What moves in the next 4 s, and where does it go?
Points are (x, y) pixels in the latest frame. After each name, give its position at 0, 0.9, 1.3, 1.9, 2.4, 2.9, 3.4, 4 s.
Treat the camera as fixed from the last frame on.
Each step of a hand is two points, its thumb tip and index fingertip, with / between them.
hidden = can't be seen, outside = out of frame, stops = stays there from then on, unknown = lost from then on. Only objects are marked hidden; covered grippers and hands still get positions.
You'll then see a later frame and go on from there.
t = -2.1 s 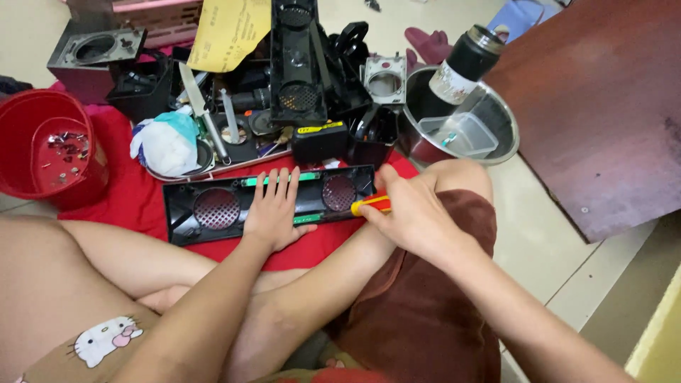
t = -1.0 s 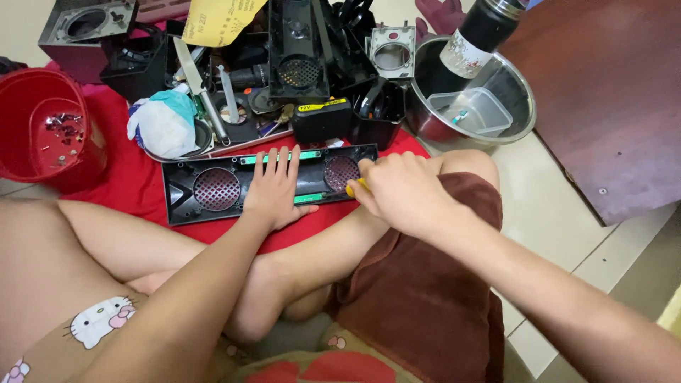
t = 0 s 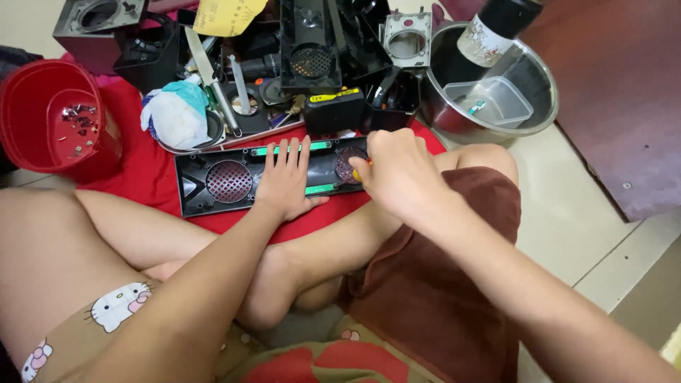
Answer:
yellow and red screwdriver: (359, 173) (366, 171) (382, 173) (370, 180) (363, 178) (394, 166) (409, 154) (420, 153)
left hand: (326, 203)/(305, 140) (324, 203)/(306, 139) (323, 202)/(305, 139) (324, 202)/(305, 139) (323, 203)/(307, 139) (324, 205)/(306, 139) (338, 195)/(344, 170) (331, 191)/(340, 172)
right hand: (358, 163)/(377, 164) (390, 176)/(381, 160) (378, 176)/(400, 167) (375, 179)/(395, 182) (366, 188)/(379, 171) (400, 159)/(407, 166) (426, 157)/(423, 153) (441, 154)/(437, 156)

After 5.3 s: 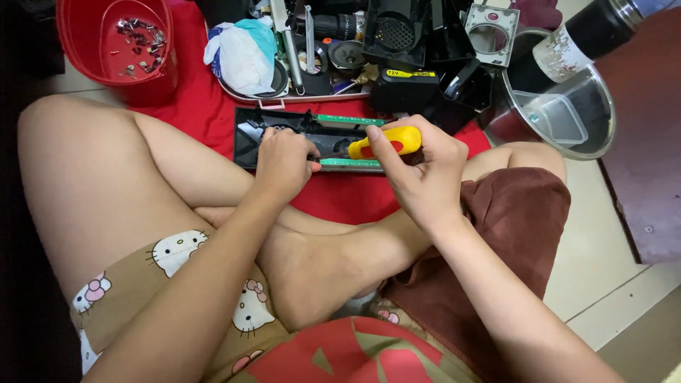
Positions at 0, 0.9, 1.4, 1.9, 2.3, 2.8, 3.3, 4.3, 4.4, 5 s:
yellow and red screwdriver: (381, 144) (332, 142) (322, 148) (309, 160) (337, 133) (347, 158) (355, 144) (337, 152) (345, 151) (332, 145)
right hand: (373, 129)/(377, 136) (323, 139)/(348, 130) (330, 156)/(337, 134) (318, 178)/(310, 132) (314, 143)/(349, 153) (341, 160)/(357, 149) (347, 145)/(361, 134) (335, 139)/(370, 149) (351, 140)/(379, 143) (333, 140)/(358, 136)

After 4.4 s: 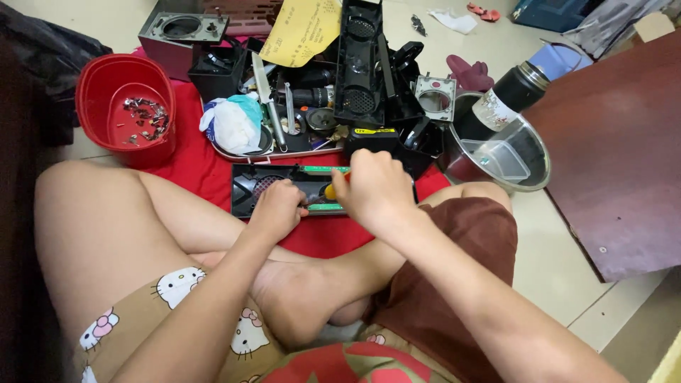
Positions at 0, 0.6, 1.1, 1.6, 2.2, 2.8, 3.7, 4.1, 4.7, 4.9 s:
right hand: (338, 179)/(361, 182) (324, 180)/(343, 177) (334, 186)/(346, 174) (345, 189)/(341, 166) (347, 197)/(346, 170) (340, 204)/(345, 169) (333, 195)/(344, 171) (334, 184)/(339, 158) (334, 173)/(366, 171) (341, 191)/(346, 170)

